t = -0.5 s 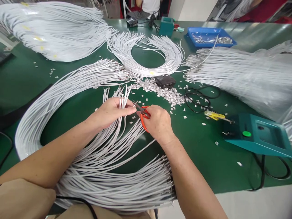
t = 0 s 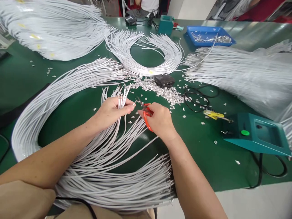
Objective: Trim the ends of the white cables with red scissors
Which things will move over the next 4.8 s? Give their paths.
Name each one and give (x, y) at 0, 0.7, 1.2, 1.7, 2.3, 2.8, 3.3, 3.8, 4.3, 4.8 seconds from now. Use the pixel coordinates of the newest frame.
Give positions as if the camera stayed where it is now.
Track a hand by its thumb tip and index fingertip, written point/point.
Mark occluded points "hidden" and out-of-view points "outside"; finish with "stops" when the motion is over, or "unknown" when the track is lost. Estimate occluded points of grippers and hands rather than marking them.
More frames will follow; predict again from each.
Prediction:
red-handled scissors: (146, 113) (151, 111) (151, 110) (156, 108) (142, 114) (141, 115) (142, 113) (142, 113) (142, 116) (149, 111)
bunch of white cables: (121, 107) (123, 109) (124, 109) (124, 108) (119, 104) (119, 105) (121, 104) (120, 105) (115, 108) (123, 112)
left hand: (135, 107)/(133, 107) (139, 111)/(134, 112) (137, 111)/(134, 108) (136, 110)/(132, 106) (132, 108)/(126, 104) (131, 110)/(126, 106) (131, 109)/(129, 106) (129, 110)/(125, 107) (129, 113)/(122, 109) (135, 114)/(129, 113)
right hand: (140, 110)/(144, 114) (137, 108)/(141, 112) (138, 103)/(140, 107) (143, 101)/(142, 105) (136, 113)/(141, 117) (136, 113)/(143, 119) (136, 113)/(144, 119) (135, 111)/(143, 119) (134, 113)/(139, 118) (133, 109)/(132, 112)

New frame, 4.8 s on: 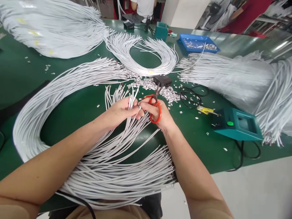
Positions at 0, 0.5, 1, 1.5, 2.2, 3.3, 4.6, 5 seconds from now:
red-handled scissors: (155, 105) (151, 106) (152, 106) (149, 107) (152, 107) (150, 107) (158, 104) (152, 107)
bunch of white cables: (131, 106) (126, 107) (127, 106) (127, 108) (129, 108) (123, 106) (135, 113) (129, 111)
left hand: (142, 108)/(136, 107) (139, 110)/(131, 105) (138, 109)/(131, 106) (140, 112)/(133, 107) (139, 109)/(134, 108) (136, 107)/(128, 105) (143, 112)/(140, 117) (142, 111)/(131, 112)
right hand: (141, 102)/(139, 106) (138, 102)/(141, 107) (138, 104)/(137, 103) (137, 106)/(140, 108) (138, 106)/(138, 107) (141, 107)/(143, 110) (148, 100)/(154, 111) (138, 103)/(142, 108)

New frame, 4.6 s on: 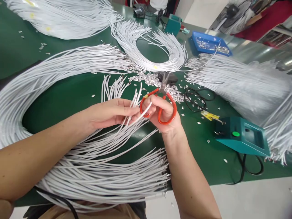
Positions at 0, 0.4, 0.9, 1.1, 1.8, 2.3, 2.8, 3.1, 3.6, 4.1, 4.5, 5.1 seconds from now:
red-handled scissors: (161, 100) (152, 103) (147, 105) (144, 107) (141, 107) (142, 106) (157, 101) (154, 102) (161, 99) (156, 101) (152, 102) (151, 103)
bunch of white cables: (131, 108) (126, 106) (121, 100) (119, 99) (118, 98) (119, 96) (123, 102) (123, 103) (122, 102) (124, 103) (126, 105) (125, 103)
left hand: (142, 108)/(137, 114) (141, 107)/(128, 107) (136, 98)/(137, 94) (137, 99)/(135, 96) (133, 100)/(132, 99) (131, 97)/(133, 99) (137, 101)/(136, 105) (138, 103)/(137, 106) (138, 101)/(136, 105) (140, 101)/(134, 113) (140, 106)/(135, 110) (140, 103)/(136, 107)
right hand: (149, 94)/(155, 109) (137, 97)/(141, 103) (138, 102)/(140, 106) (136, 103)/(143, 111) (137, 105)/(143, 113) (139, 104)/(144, 113) (140, 97)/(138, 95) (139, 98)/(141, 103) (148, 93)/(143, 95) (139, 98)/(136, 97) (138, 99)/(139, 100) (138, 96)/(138, 98)

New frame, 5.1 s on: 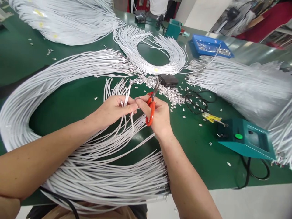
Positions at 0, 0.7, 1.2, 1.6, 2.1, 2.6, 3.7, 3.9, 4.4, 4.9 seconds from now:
red-handled scissors: (151, 105) (161, 102) (154, 106) (144, 109) (143, 110) (145, 110) (155, 104) (158, 103) (165, 102) (153, 105)
bunch of white cables: (125, 105) (132, 108) (123, 102) (122, 100) (121, 100) (122, 101) (125, 103) (123, 102) (129, 104) (126, 106)
left hand: (140, 106)/(137, 109) (141, 114)/(137, 109) (138, 104)/(126, 102) (137, 104)/(128, 101) (136, 104)/(128, 101) (135, 102)/(127, 101) (138, 108)/(129, 104) (137, 106)/(129, 103) (137, 102)/(137, 103) (139, 106)/(128, 105)
right hand: (138, 99)/(139, 100) (148, 94)/(148, 97) (140, 102)/(141, 107) (139, 109)/(149, 115) (141, 108)/(147, 116) (140, 108)/(147, 116) (139, 101)/(141, 105) (143, 95)/(144, 107) (153, 94)/(151, 94) (139, 100)/(139, 104)

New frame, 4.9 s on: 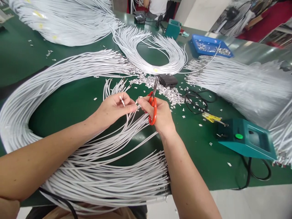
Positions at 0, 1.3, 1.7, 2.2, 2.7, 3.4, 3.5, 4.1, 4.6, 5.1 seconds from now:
red-handled scissors: (153, 105) (152, 109) (154, 105) (154, 105) (158, 102) (148, 108) (145, 109) (142, 110) (142, 110) (155, 106)
bunch of white cables: (126, 106) (125, 104) (124, 105) (125, 106) (125, 105) (133, 108) (132, 108) (130, 107) stops
left hand: (138, 106)/(127, 105) (135, 102)/(136, 103) (138, 107)/(137, 105) (138, 107)/(137, 106) (138, 105)/(136, 104) (138, 107)/(136, 105) (138, 106)/(136, 104) (138, 107)/(135, 104) (134, 102)/(135, 105) (138, 106)/(133, 116)
right hand: (138, 100)/(139, 104) (140, 106)/(143, 110) (138, 102)/(138, 103) (139, 100)/(139, 103) (144, 95)/(144, 103) (140, 104)/(141, 108) (139, 108)/(144, 113) (141, 108)/(144, 116) (141, 109)/(145, 116) (138, 104)/(137, 105)

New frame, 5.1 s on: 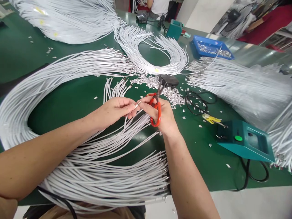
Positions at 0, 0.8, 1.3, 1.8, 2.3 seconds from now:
red-handled scissors: (156, 106) (153, 105) (185, 100) (179, 124) (177, 124)
bunch of white cables: (132, 109) (133, 108) (132, 120) (109, 199) (109, 199)
left hand: (139, 106)/(134, 115) (138, 106)/(136, 98) (135, 102)/(131, 100) (128, 146)/(132, 125) (110, 150)/(115, 131)
right hand: (139, 104)/(138, 105) (140, 98)/(141, 102) (175, 93)/(174, 99) (179, 125)/(177, 126) (178, 125)/(176, 126)

